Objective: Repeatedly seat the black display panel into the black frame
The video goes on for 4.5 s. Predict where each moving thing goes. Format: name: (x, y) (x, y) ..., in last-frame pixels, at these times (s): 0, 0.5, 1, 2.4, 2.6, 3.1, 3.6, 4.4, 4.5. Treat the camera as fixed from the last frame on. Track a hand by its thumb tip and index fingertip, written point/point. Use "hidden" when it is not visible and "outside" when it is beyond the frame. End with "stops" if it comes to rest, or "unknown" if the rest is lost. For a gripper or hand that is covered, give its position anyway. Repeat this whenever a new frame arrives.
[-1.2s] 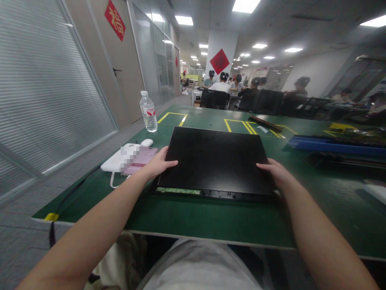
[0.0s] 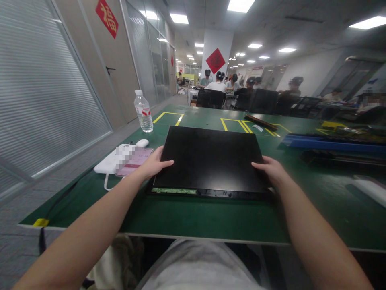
right hand: (251, 165)/(253, 158) (256, 161)/(261, 154) (255, 161)/(256, 157) (257, 164)/(257, 160) (257, 164)/(256, 161) (258, 165)/(255, 163) (258, 165)/(255, 163) (258, 161)/(256, 162) (258, 161)/(255, 162)

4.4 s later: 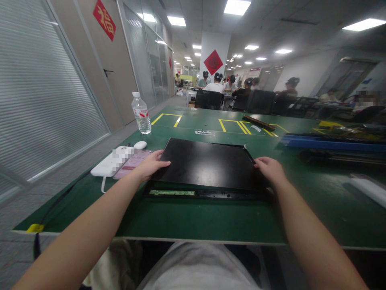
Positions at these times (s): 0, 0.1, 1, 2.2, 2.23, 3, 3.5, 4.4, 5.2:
left hand: (174, 164)/(171, 153) (174, 165)/(171, 153) (174, 164)/(170, 152) (170, 160)/(168, 151) (170, 160)/(168, 151) (170, 165)/(169, 160) (170, 166)/(167, 160) (168, 163)/(168, 161) (160, 165)/(170, 161)

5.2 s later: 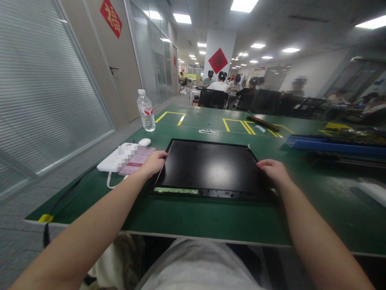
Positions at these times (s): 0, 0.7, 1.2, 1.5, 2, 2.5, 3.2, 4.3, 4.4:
left hand: (164, 163)/(173, 159) (174, 185)/(182, 167) (169, 185)/(183, 166) (170, 185)/(183, 168) (170, 184)/(182, 169) (167, 162)/(174, 159) (161, 163)/(172, 163) (165, 160)/(171, 154) (167, 159)/(172, 152)

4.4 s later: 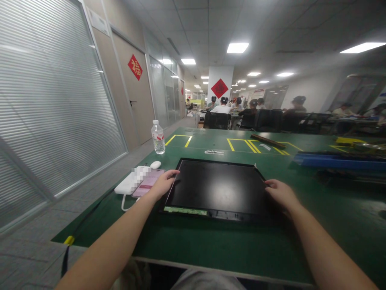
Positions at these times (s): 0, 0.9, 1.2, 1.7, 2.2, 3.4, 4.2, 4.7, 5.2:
black display panel: (218, 186) (217, 183) (216, 182) (215, 179) (217, 174) (264, 165) (291, 176) stops
left hand: (176, 181)/(180, 173) (181, 181)/(179, 171) (181, 180)/(180, 169) (181, 176)/(181, 165) (178, 172)/(176, 157) (179, 169)/(179, 178) (181, 186)/(182, 178) stops
right hand: (267, 189)/(264, 184) (267, 189)/(263, 184) (266, 189)/(263, 185) (265, 187)/(265, 180) (266, 179)/(264, 178) (298, 174)/(301, 173) (306, 181)/(313, 179) (300, 185)/(307, 183) (299, 187)/(306, 185)

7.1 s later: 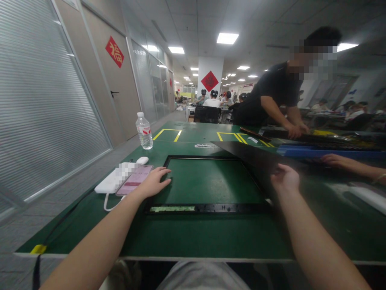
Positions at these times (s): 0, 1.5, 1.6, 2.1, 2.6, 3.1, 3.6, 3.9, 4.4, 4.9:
left hand: (172, 179)/(172, 173) (161, 165)/(162, 160) (160, 165)/(162, 160) (159, 164)/(160, 159) (160, 164)/(159, 159) (160, 165)/(160, 160) (162, 166)/(162, 160) (164, 168)/(164, 163) stops

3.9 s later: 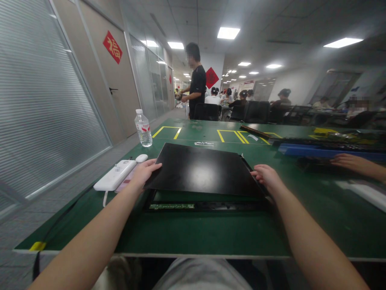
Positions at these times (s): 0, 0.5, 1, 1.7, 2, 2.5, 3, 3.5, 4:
left hand: (164, 166)/(163, 161) (165, 167)/(164, 163) (165, 167)/(165, 163) (167, 168)/(166, 165) stops

